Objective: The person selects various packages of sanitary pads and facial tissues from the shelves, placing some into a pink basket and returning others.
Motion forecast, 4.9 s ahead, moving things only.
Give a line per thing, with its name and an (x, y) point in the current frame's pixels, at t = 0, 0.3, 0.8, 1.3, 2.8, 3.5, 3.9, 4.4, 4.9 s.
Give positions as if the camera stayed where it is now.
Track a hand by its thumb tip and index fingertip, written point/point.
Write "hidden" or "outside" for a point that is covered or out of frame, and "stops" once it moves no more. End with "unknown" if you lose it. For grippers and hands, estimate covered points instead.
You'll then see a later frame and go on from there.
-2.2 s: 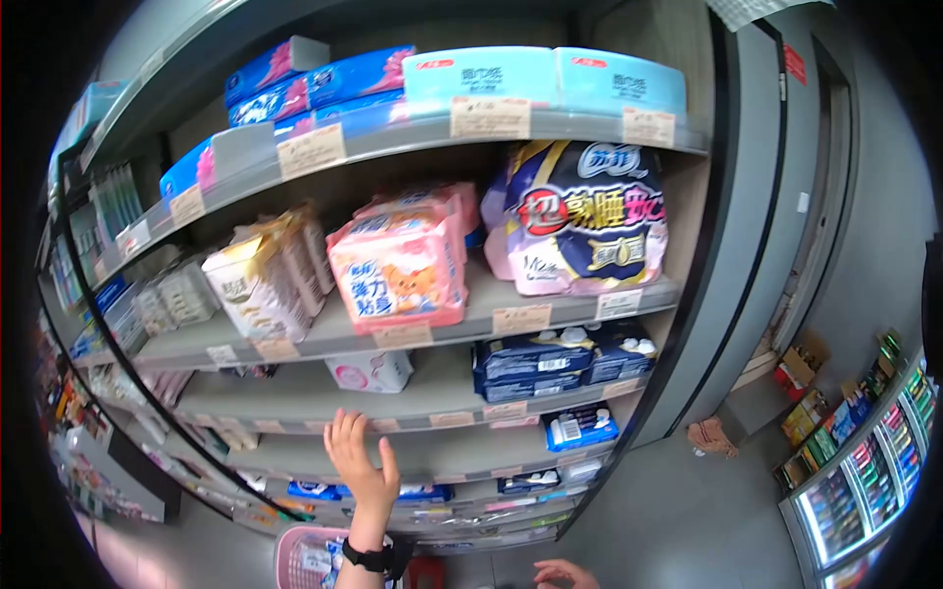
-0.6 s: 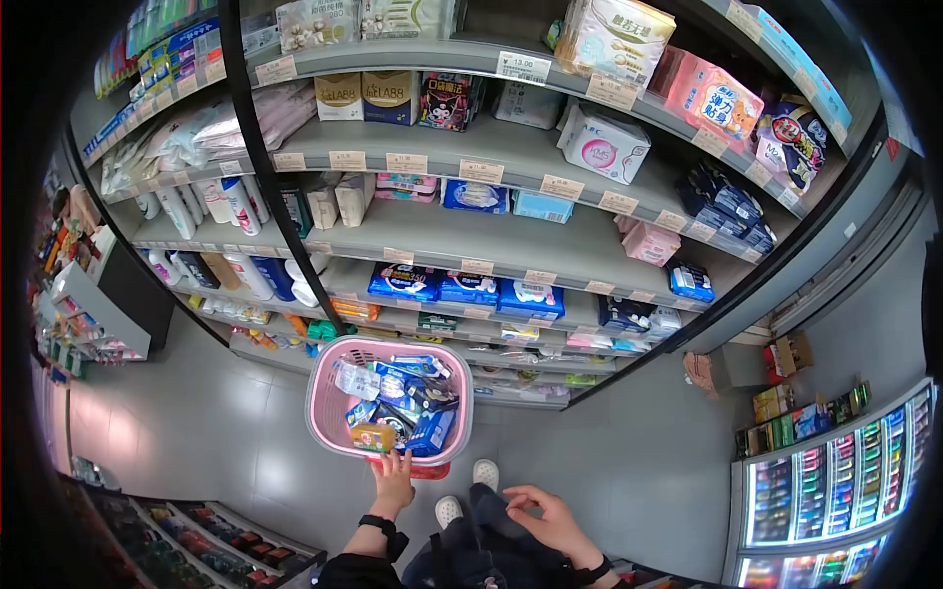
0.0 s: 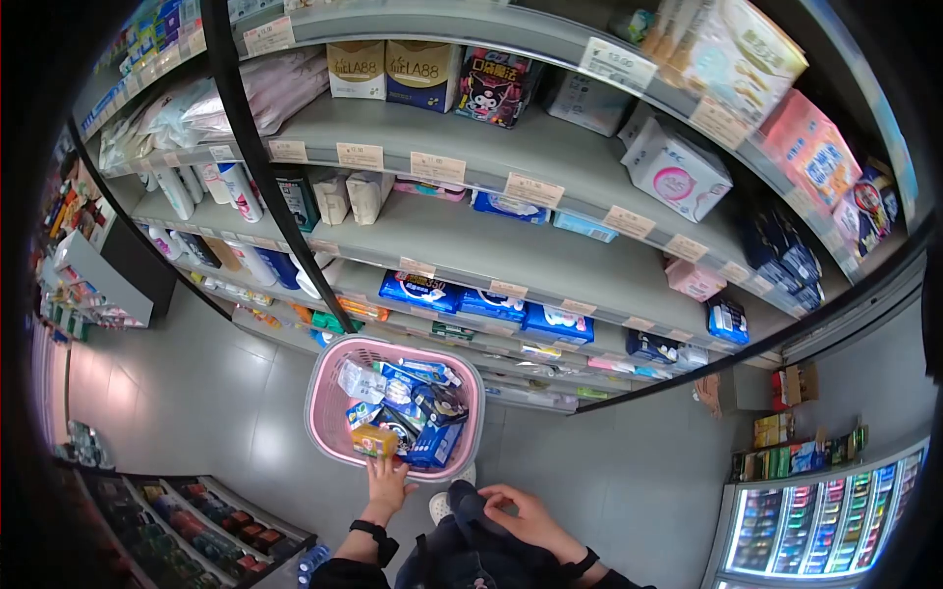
dark navy sanitary pad pack: (441, 403) (441, 403) (441, 403) (441, 403) (445, 405) (475, 395) (432, 405) (423, 415) (423, 420)
left hand: (414, 485)/(406, 467) (416, 482)/(408, 463) (416, 482)/(410, 460) (408, 482)/(408, 462) (347, 452)/(330, 423) (459, 397)/(464, 377) (420, 374)/(459, 379) (413, 384)/(455, 394) (411, 384)/(460, 400)
right hand: (488, 511)/(482, 492) (482, 450)/(488, 423) (465, 418)/(489, 396) (465, 418)/(490, 396) (469, 392)/(466, 388) (503, 416)/(528, 378) (720, 438)/(720, 419) unknown

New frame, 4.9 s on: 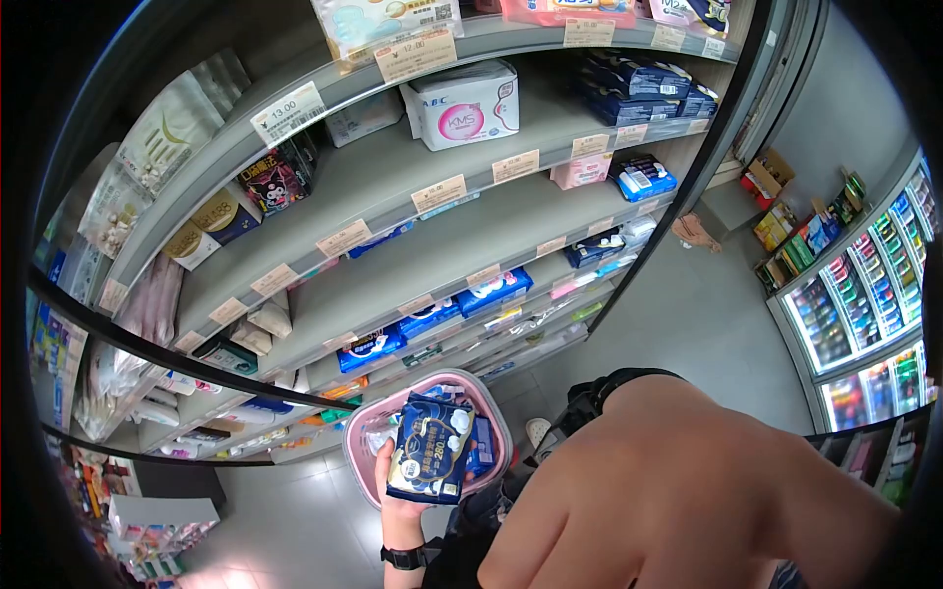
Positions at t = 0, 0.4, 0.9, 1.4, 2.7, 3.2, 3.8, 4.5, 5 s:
dark navy sanitary pad pack: (430, 449) (436, 441) (450, 442) (475, 424) (590, 300) (608, 242) (601, 246) stops
left hand: (383, 438)/(431, 423) (379, 443)/(425, 424) (391, 429)/(442, 419) (421, 407)/(467, 399) (460, 427)/(461, 412) (451, 456)/(452, 446) (450, 463)/(452, 452) (419, 480)/(420, 474) (386, 460)/(392, 460)

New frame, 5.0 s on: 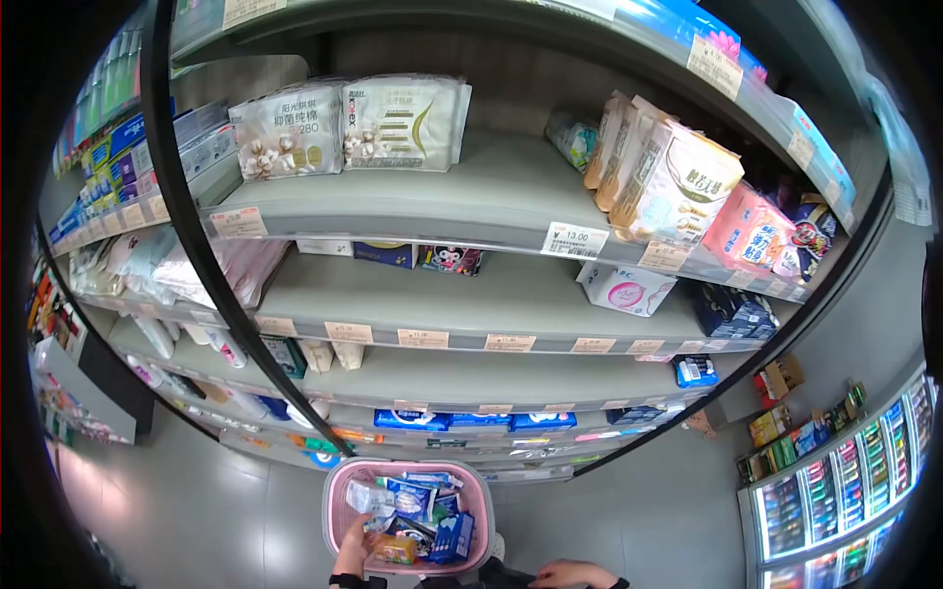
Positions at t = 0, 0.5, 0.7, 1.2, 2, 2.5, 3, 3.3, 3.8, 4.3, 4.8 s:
white ABC pad pack with pink circle: (368, 499) (374, 500) (375, 501) (397, 514) (467, 519) (466, 527) (488, 528) (505, 547) (484, 522) (648, 358) (650, 316)
left hand: (369, 516)/(372, 517) (370, 483)/(383, 491) (369, 485)/(381, 493) (379, 532)/(387, 510) (413, 541)/(405, 512) (413, 534)/(433, 502) (432, 551)/(448, 516) (475, 554)/(466, 504) (465, 535)/(447, 494) (447, 546)/(445, 520) (428, 549)/(426, 528)
right hand: (530, 585)/(542, 585) outside outside (470, 575)/(473, 555) (460, 552)/(491, 528) (486, 576)/(501, 550) (522, 531)/(540, 494) (528, 517)/(527, 510) (521, 535)/(520, 492) (668, 408)/(693, 356) (666, 346)/(704, 293)

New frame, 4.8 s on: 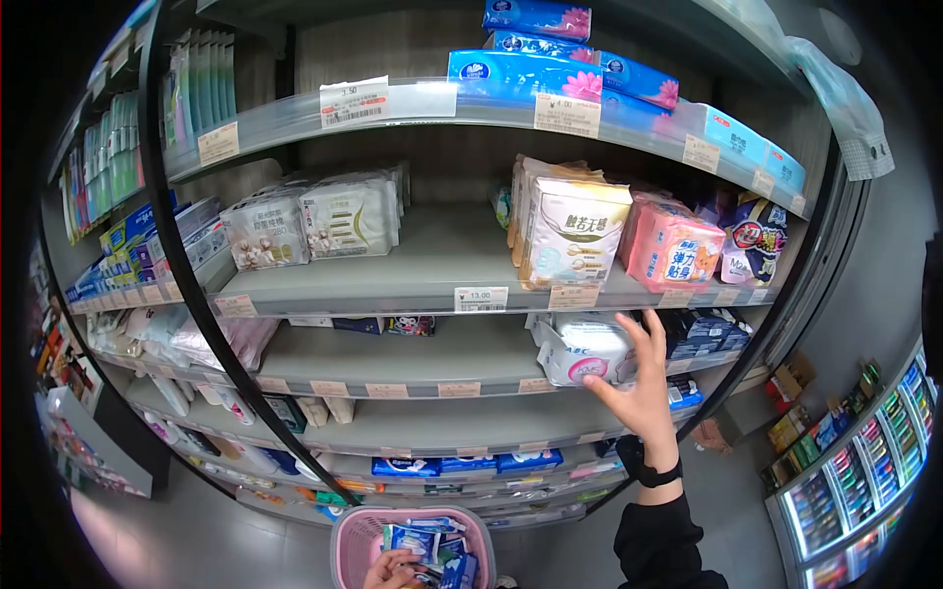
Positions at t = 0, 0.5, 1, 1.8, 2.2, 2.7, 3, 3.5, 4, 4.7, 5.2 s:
white ABC pad pack with pink circle: (586, 350) (578, 342) (567, 342) (582, 339) stops
flat blue wipes pack with white oval: (410, 543) (410, 543) (410, 543) (410, 543) (410, 540) (413, 544) (416, 544) (439, 555) (466, 446) (451, 395) (461, 400)
left hand: (410, 573)/(409, 555) (410, 567)/(410, 550) (412, 571)/(412, 553) (381, 568)/(380, 556) (412, 559)/(397, 550) (413, 556)/(390, 546) (415, 551)/(409, 548) (423, 571)/(423, 551) (385, 588)/(380, 579) outside (395, 582)/(391, 578)
right hand: (595, 376)/(623, 321) (579, 359)/(594, 323) (557, 354)/(573, 317) (569, 454)/(570, 441) (544, 565)/(541, 556) (550, 584)/(551, 575) (528, 580)/(529, 568) (462, 558)/(464, 528) (485, 459)/(492, 436) (471, 394)/(486, 372) (512, 478)/(509, 471)

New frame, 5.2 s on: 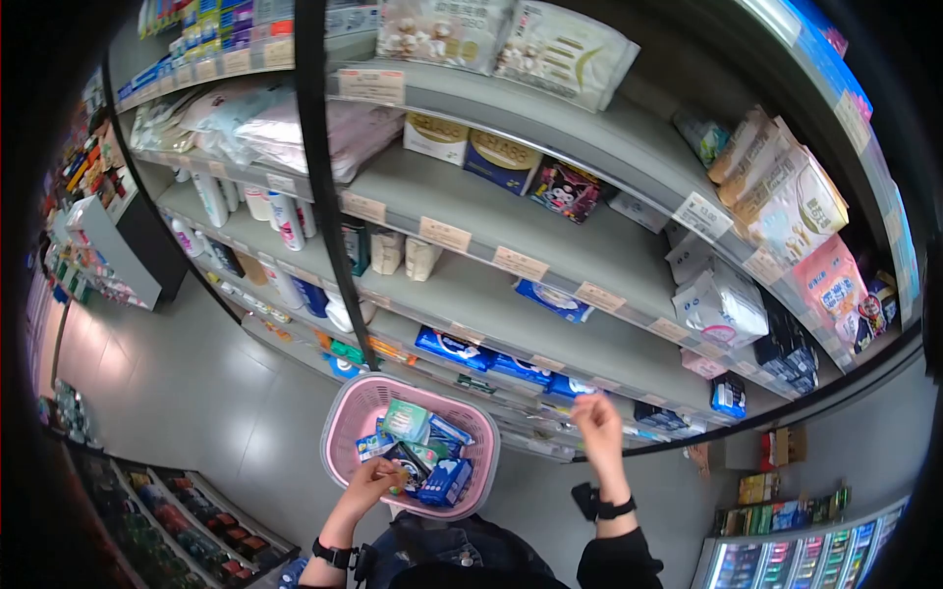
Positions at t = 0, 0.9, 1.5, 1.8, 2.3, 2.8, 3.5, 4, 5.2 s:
flat blue wipes pack with white oval: (449, 430) (448, 432) (440, 437) (461, 454) (490, 476) (495, 467) (562, 311) stops
left hand: (397, 478)/(394, 471) (463, 443)/(460, 421) (433, 447)/(427, 433) (438, 468)/(433, 420) (461, 472)/(462, 432) (455, 484)/(453, 445) (386, 496)/(383, 472) (387, 490)/(386, 468) (469, 502)/(447, 484)
right hand: (579, 411)/(579, 402) (580, 539)/(582, 531) (546, 499)/(548, 488) (516, 478)/(529, 447) (518, 491)/(526, 456) (517, 478)/(537, 438) (575, 323)/(610, 304) (594, 345)/(624, 331) (548, 519)/(549, 508)

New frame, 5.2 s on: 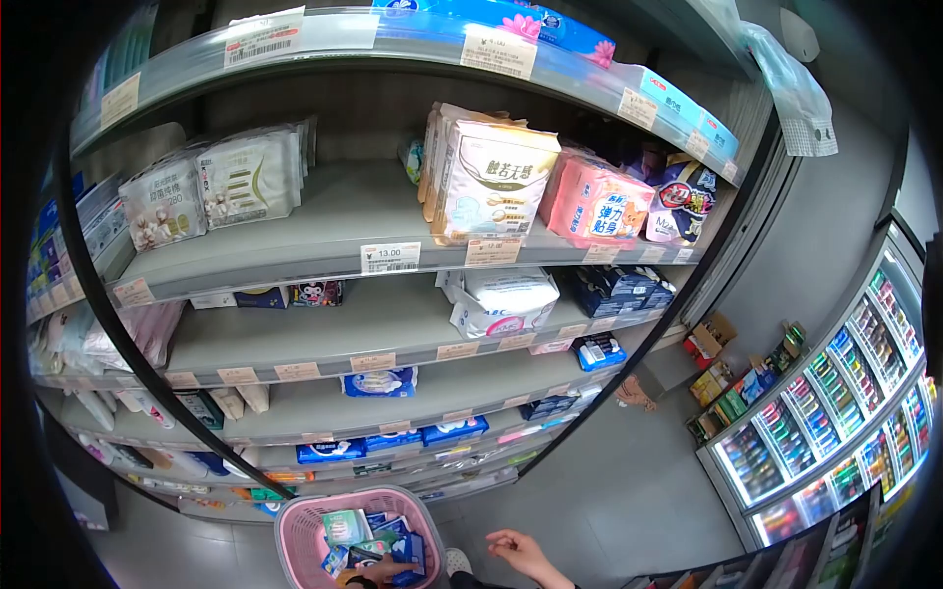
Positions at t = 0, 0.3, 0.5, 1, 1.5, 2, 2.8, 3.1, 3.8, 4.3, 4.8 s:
thick blue Tempo wipes pack: (407, 558) (402, 558) (397, 537) (400, 532) (423, 527) (455, 465) (467, 427) (461, 430) stops
left hand: (425, 567)/(403, 562) (406, 559)/(396, 554) (396, 553)/(379, 536) (395, 570)/(370, 527) (417, 565)/(406, 540) (403, 567)/(400, 547) (377, 581)/(373, 567) (372, 582)/(366, 569) (369, 582)/(365, 568) stops
right hand: (491, 547)/(487, 538) (482, 545)/(477, 537) (470, 545)/(465, 535) (442, 544)/(445, 505) (440, 563)/(438, 513) (473, 497)/(487, 456) (477, 439)/(492, 401) (481, 445)/(490, 409) (480, 431)/(483, 404) (478, 429)/(479, 407) (485, 436)/(482, 405)

